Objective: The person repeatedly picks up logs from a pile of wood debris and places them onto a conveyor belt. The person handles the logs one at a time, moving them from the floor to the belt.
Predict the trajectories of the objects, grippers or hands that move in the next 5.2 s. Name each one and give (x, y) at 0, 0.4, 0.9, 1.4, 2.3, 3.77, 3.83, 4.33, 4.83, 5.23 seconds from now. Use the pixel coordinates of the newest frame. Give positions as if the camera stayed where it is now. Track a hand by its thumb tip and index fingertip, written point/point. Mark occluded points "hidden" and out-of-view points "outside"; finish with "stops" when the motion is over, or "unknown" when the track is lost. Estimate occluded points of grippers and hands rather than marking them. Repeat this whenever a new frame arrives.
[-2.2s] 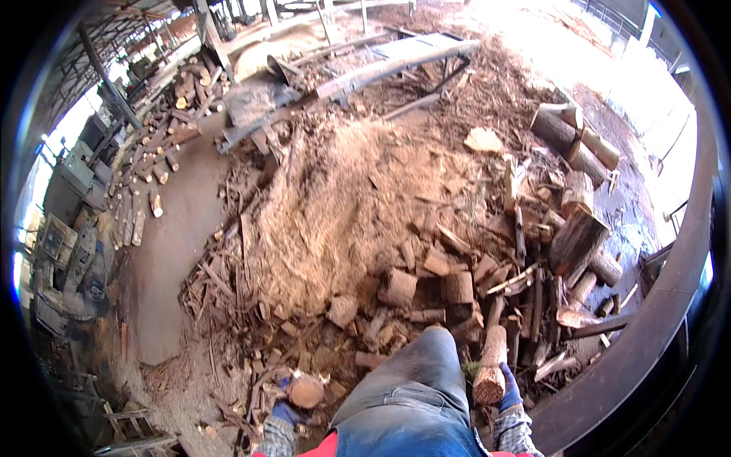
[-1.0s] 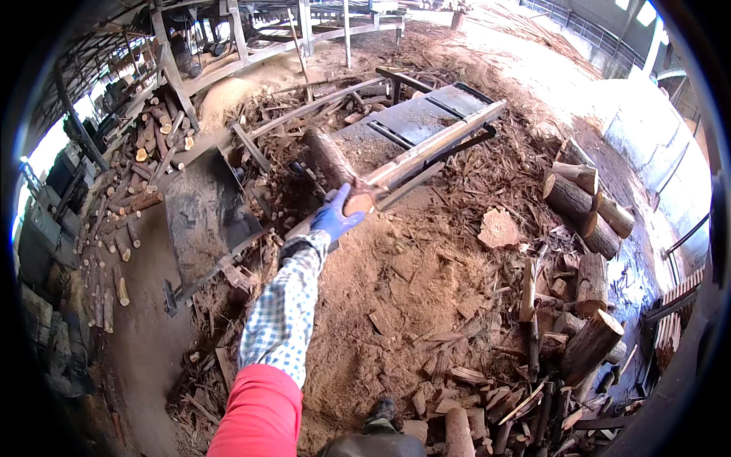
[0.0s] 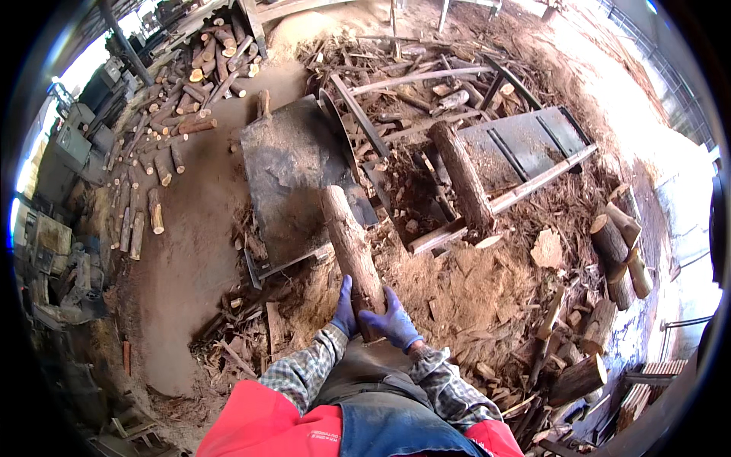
straight brown log: (354, 260) (366, 225) (357, 192) (358, 194) (345, 171) (361, 254) (375, 272) (330, 245) hidden hidden
left hand: (346, 276)/(374, 280) (364, 245)/(391, 257) (378, 226)/(372, 239) (379, 225)/(370, 236) (369, 198)/(356, 216) (329, 236)/(356, 232) (342, 260)/(363, 253) (275, 201)/(296, 193) (274, 311)/(277, 320) (331, 279)/(336, 286)
right hand: (362, 315)/(388, 286) (379, 277)/(397, 261) (383, 245)/(391, 237) (386, 243)/(389, 241) (375, 213)/(373, 215) (403, 305)/(400, 307) (425, 321)/(419, 317) (365, 252)/(359, 260) (473, 230)/(502, 207) (463, 228)/(483, 219)

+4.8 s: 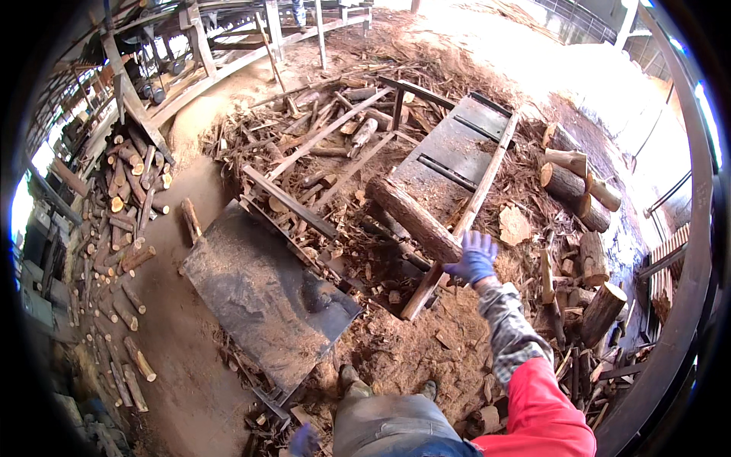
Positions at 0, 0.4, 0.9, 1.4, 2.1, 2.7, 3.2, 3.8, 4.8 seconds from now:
thick log with shaggy bark: (416, 219) (423, 235) (373, 353) (346, 318) (349, 354) (347, 326) (317, 325) (327, 354) (346, 330)
left hand: (305, 422)/(311, 427) (345, 380)/(350, 379) (389, 367)/(397, 361) (359, 321)/(366, 315) (336, 357)/(354, 346) (347, 325)/(355, 321) (301, 305)/(317, 303) (326, 373)/(352, 355) (362, 347)/(373, 345)
right hand: (449, 271)/(466, 235) (438, 272)/(450, 250) (410, 402)/(419, 362) (375, 356)/(380, 322) (383, 366)/(366, 379) (394, 350)/(384, 345) (368, 339)/(366, 307) (330, 366)/(327, 324) (381, 383)/(393, 345)

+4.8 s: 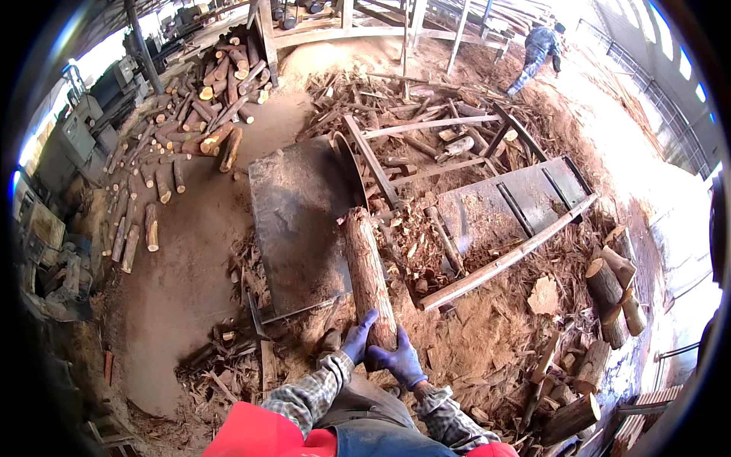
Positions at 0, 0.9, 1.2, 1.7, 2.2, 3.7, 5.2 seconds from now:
thick log with shaggy bark: (370, 286) (358, 293) (370, 289) (357, 253) (372, 282) (364, 267) (385, 354)
left hand: (372, 311)/(381, 318) (360, 312)/(369, 318) (367, 309)/(373, 308) (369, 262)/(342, 265) (378, 301)/(378, 299) (377, 265)/(371, 268) (349, 306)/(378, 306)
right hand: (371, 348)/(400, 324) (386, 342)/(367, 340) (399, 338)/(381, 334) (372, 300)/(380, 288) (398, 332)/(386, 327) (391, 295)/(373, 290) (408, 360)/(388, 363)

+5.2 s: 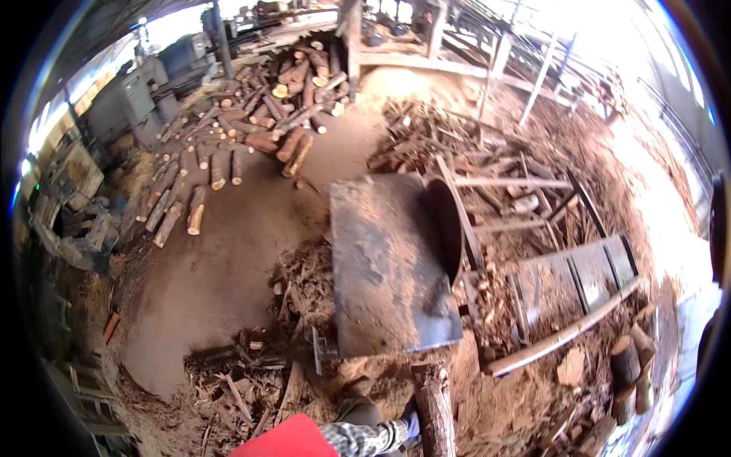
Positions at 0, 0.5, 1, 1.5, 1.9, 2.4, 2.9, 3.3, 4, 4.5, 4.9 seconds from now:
thick log with shaggy bark: (435, 411) outside hidden hidden hidden hidden hidden hidden hidden hidden hidden
left hand: (415, 361)/(441, 365) (338, 328)/(346, 327) outside outside outside outside outside outside outside outside outside
right hand: (456, 421)/(431, 419) (410, 363)/(403, 353) outside outside unknown

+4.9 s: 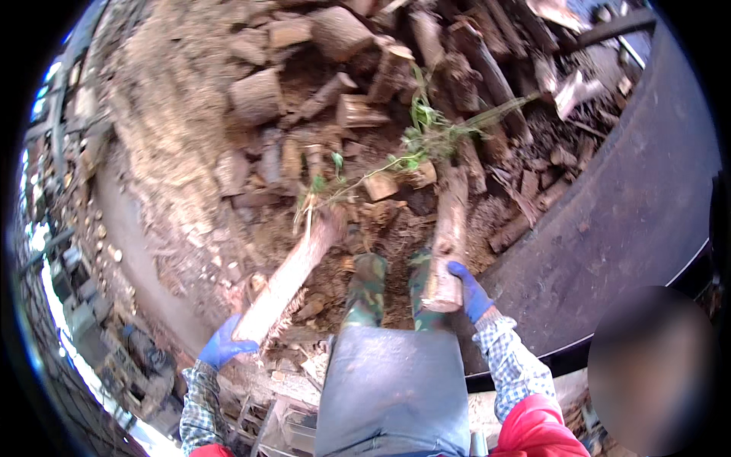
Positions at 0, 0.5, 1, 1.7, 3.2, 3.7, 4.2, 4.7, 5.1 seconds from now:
slender reddish log: (290, 278) (242, 369) (285, 229) hidden hidden hidden (195, 36) stops
log with a flared end: (449, 238) (435, 282) (356, 215) (220, 37) stops
speckled brown log: (447, 190) (447, 190) (447, 190) (447, 190) (414, 188) (404, 188) (293, 220) (199, 26) hidden
short knobbly log: (528, 217) (528, 217) (528, 217) (528, 217) (527, 202) (508, 196) (338, 261) hidden hidden
left hand: (258, 345)/(252, 316) (244, 396)/(255, 395) (234, 296)/(264, 290) (323, 260)/(324, 249) (406, 230)/(401, 237) (413, 222)/(413, 223) (258, 294)/(293, 289) (212, 166)/(211, 176) (444, 216)/(430, 205)
right hand: (452, 267)/(435, 269) (433, 312)/(421, 317) (317, 255)/(319, 255) (393, 275)/(411, 270) (493, 221)/(508, 235) (485, 216)/(487, 221) (367, 274)/(350, 282) (301, 219)/(324, 193) (488, 167)/(500, 154)

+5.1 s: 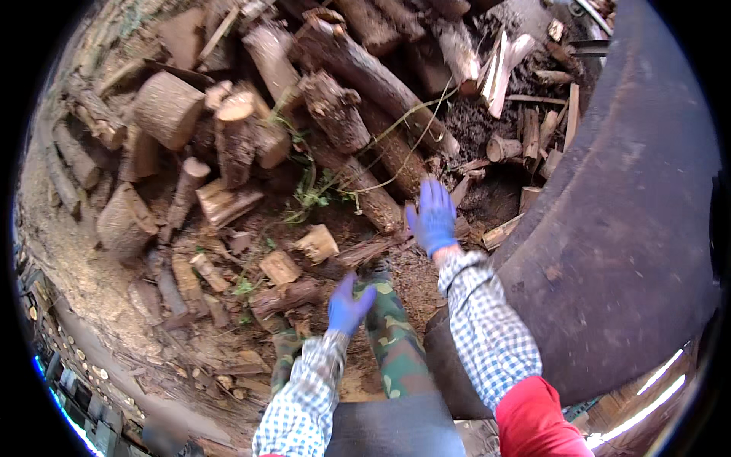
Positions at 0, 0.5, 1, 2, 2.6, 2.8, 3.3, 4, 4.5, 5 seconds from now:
log with a forked branch stub: (363, 189) (360, 185) (326, 262) (193, 333) hidden (86, 100) (86, 100) (86, 100) hidden hidden
thick knotted log: (394, 154) (390, 140) (382, 161) (364, 290) (147, 435) (52, 283) hidden hidden hidden hidden
long reddish log with peeling bark: (377, 86) (377, 86) (377, 86) (377, 86) (377, 86) (377, 86) (377, 86) (318, 240) outside hidden
short reddish log: (459, 55) (459, 55) (459, 55) (459, 55) (459, 55) (459, 55) (459, 55) (467, 93) (407, 318) (349, 409)
left hand: (373, 289)/(354, 276) (397, 212)/(370, 214) (317, 341)/(320, 323) (196, 423)/(196, 385) outside (62, 323)/(76, 313) (313, 246)/(300, 200) (318, 326)/(299, 296) (206, 436)/(235, 434) outside
right hand: (411, 208)/(424, 186) (398, 172)/(420, 144) (370, 194)/(400, 165) (412, 304)/(407, 303) outside/(207, 437) (129, 452)/(125, 401) (436, 182)/(462, 151) (463, 121)/(473, 111) (482, 317)/(418, 322) (323, 350)/(320, 354)

